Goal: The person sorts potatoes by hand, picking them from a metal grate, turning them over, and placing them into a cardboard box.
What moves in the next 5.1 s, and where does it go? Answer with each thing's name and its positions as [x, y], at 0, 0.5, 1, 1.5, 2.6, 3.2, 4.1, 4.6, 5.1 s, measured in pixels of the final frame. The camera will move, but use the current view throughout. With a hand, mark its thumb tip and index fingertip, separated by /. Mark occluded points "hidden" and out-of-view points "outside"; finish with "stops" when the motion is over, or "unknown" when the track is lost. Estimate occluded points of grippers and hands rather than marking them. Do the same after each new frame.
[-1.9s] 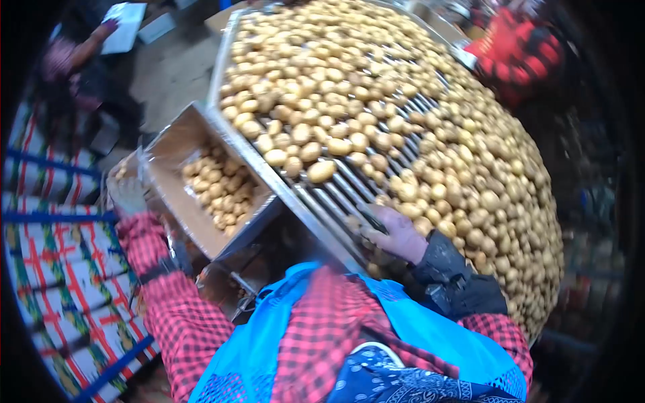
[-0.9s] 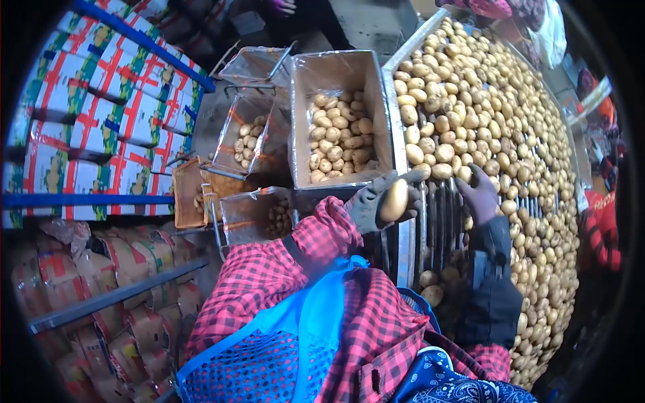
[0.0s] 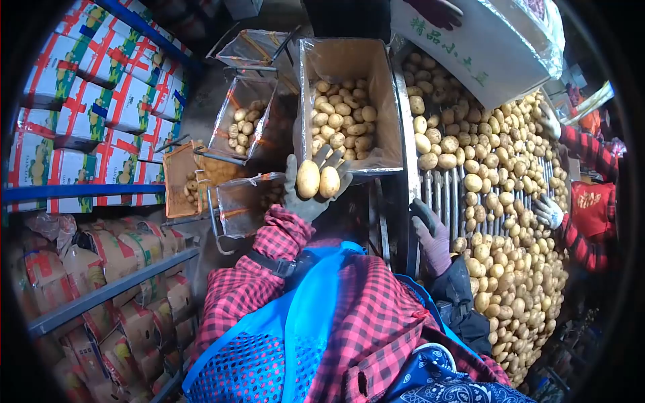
long pale potato: [307, 179] [272, 181] [239, 168] hidden hidden hidden hidden hidden hidden
oval yellow potato: [329, 182] [295, 182] [260, 167] hidden hidden hidden hidden hidden hidden
round speckled potato: hidden hidden hidden hidden hidden hidden hidden [513, 215] [474, 194]
left hand: [291, 157]/[327, 148] [254, 162]/[286, 150] [222, 153]/[248, 143] [206, 161]/[230, 150] [487, 253]/[506, 232] [469, 250]/[481, 241] [443, 185]/[454, 165] [469, 158]/[482, 141] [426, 139]/[445, 164]
right hand: [415, 221]/[415, 202] [410, 223]/[411, 203] [406, 223]/[409, 201] [400, 230]/[401, 210] [527, 247]/[543, 257] [490, 238]/[506, 229] [496, 181]/[503, 174] [523, 217]/[515, 199] [495, 192]/[476, 178]

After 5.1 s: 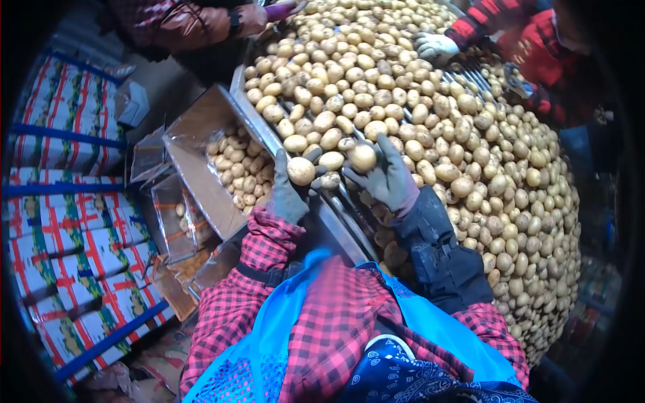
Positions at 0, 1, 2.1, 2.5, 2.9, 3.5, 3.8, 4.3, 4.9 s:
round pale potato: [300, 171] [228, 176] hidden hidden hidden hidden hidden hidden hidden
large blemished potato: hidden hidden [374, 146] [332, 181] [324, 209] hidden hidden hidden hidden
left hand: [275, 151]/[317, 152] [217, 165]/[217, 158] [346, 159]/[367, 146] [315, 172]/[339, 163] [318, 189]/[337, 170] [154, 237]/[166, 227] [296, 180]/[282, 155] [345, 165]/[338, 134] [345, 165]/[338, 137]
right hand: [381, 139]/[357, 139] [418, 199]/[403, 190] [369, 167]/[372, 126] [445, 92]/[454, 82] [384, 136]/[380, 109] [377, 190]/[385, 157] [403, 109]/[417, 89] [394, 93]/[406, 71] [369, 98]/[367, 91]

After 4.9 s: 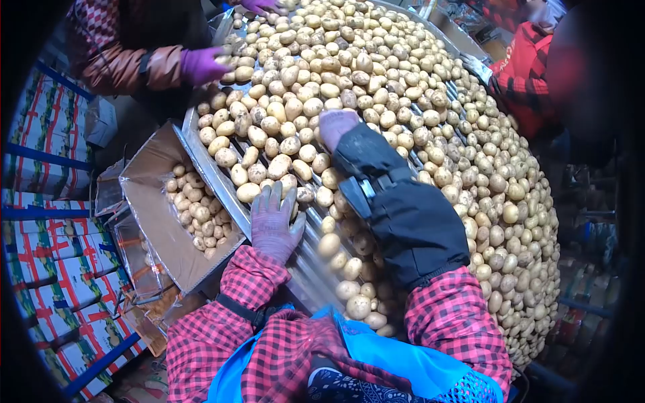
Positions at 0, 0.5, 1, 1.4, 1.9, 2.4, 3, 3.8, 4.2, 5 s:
small yellow potato: hidden hidden hidden hidden hidden hidden hidden [368, 198] [278, 262] [160, 256]
left hand: [302, 217]/[293, 187] [301, 216]/[293, 187] [301, 218]/[294, 188] [302, 218]/[294, 188] [301, 218]/[294, 189] [300, 218]/[294, 189] [300, 218]/[291, 191] [295, 229]/[301, 208] [252, 243]/[276, 231] [143, 253]/[150, 239]
right hand: [330, 137]/[329, 128] [331, 140]/[333, 131] [383, 109]/[389, 104] [381, 123]/[381, 112] [380, 121]/[382, 112] [382, 120]/[383, 111] [394, 131]/[396, 122] [396, 169]/[360, 165] [298, 244]/[270, 237] [331, 255]/[309, 247]

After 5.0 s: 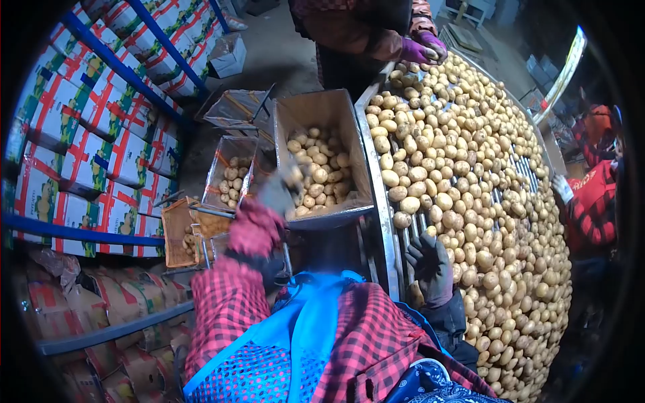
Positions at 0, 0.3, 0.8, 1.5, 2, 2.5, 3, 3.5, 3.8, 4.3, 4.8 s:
small yellow potato: [295, 175] [237, 131] hidden hidden hidden hidden hidden hidden hidden hidden hidden
left hand: [283, 163]/[294, 158] [232, 123]/[233, 123] [250, 226]/[245, 217] [428, 214]/[438, 189] [417, 220]/[427, 205] [409, 195]/[415, 178] [420, 216]/[431, 198] [462, 186]/[470, 173] [427, 166]/[427, 153] [409, 223]/[423, 229] [410, 229]/[420, 226]
right hand: [443, 243]/[422, 235] [438, 244]/[417, 237] [432, 246]/[435, 233] [471, 197]/[487, 186] [452, 226]/[464, 203] [471, 233]/[481, 215] [439, 284]/[447, 257] [472, 250]/[479, 233] [432, 233]/[433, 229] [440, 240]/[447, 222] [426, 241]/[430, 235]

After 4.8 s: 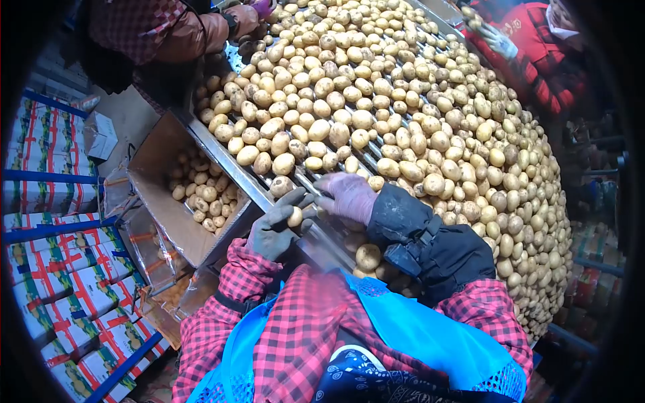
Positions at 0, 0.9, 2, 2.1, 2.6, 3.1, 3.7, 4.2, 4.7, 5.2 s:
oblong yellow potato: hidden hidden [201, 223] [133, 207] hidden hidden hidden hidden hidden hidden
oval pale potato: hidden hidden hidden hidden hidden hidden [277, 202] [272, 238] [197, 197] hidden
pinkish oval potato: hidden hidden hidden hidden hidden hidden hidden [296, 183] [301, 199] [212, 255]
left hand: [285, 209]/[301, 191] [326, 178]/[324, 165] [188, 211]/[191, 199] [145, 217]/[140, 208] [274, 207]/[265, 181] [331, 204]/[348, 174] [248, 184]/[280, 166] [265, 220]/[279, 191] [184, 199]/[182, 186] [189, 251]/[202, 232]
right hand: [322, 197]/[326, 186] [372, 140]/[372, 136] [359, 191]/[354, 174] [366, 199]/[362, 179] [374, 228]/[378, 180] [417, 195]/[426, 166] [347, 160]/[340, 145] [319, 161]/[287, 161] [306, 193]/[289, 182] [273, 248]/[261, 222]

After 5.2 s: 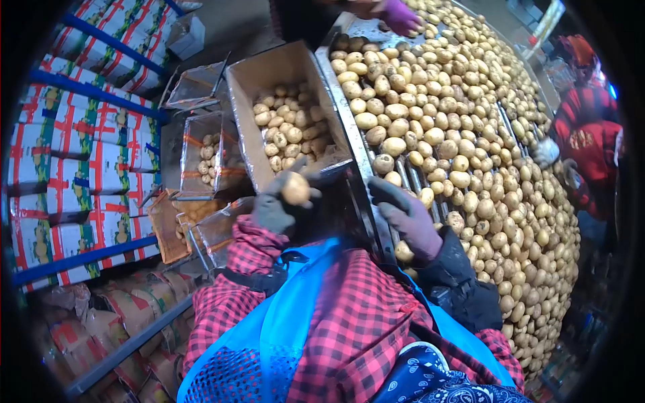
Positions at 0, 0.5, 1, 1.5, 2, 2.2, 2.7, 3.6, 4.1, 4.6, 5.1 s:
pinkish oval potato: [295, 188] [145, 234] hidden hidden hidden hidden hidden hidden hidden hidden hidden
round tan potato: hidden hidden hidden hidden hidden hidden hidden hidden [475, 142] [418, 159] [306, 124]
left hand: [275, 172]/[297, 162] [132, 232]/[135, 220] [209, 183]/[201, 177] [436, 167]/[444, 142] [420, 129]/[424, 100] [402, 149]/[411, 120] [402, 183]/[416, 160] [392, 142]/[398, 126] [394, 143]/[399, 125] [411, 138]/[429, 141] [294, 115]/[293, 108]
right hand: [380, 210]/[373, 183] [431, 208]/[418, 196] [438, 211]/[434, 195] [476, 151]/[494, 135] [449, 153]/[465, 126] [436, 129]/[456, 107] [436, 201]/[450, 163] [439, 74]/[444, 61] [505, 144]/[476, 119] [485, 146]/[450, 129] [427, 180]/[448, 148]

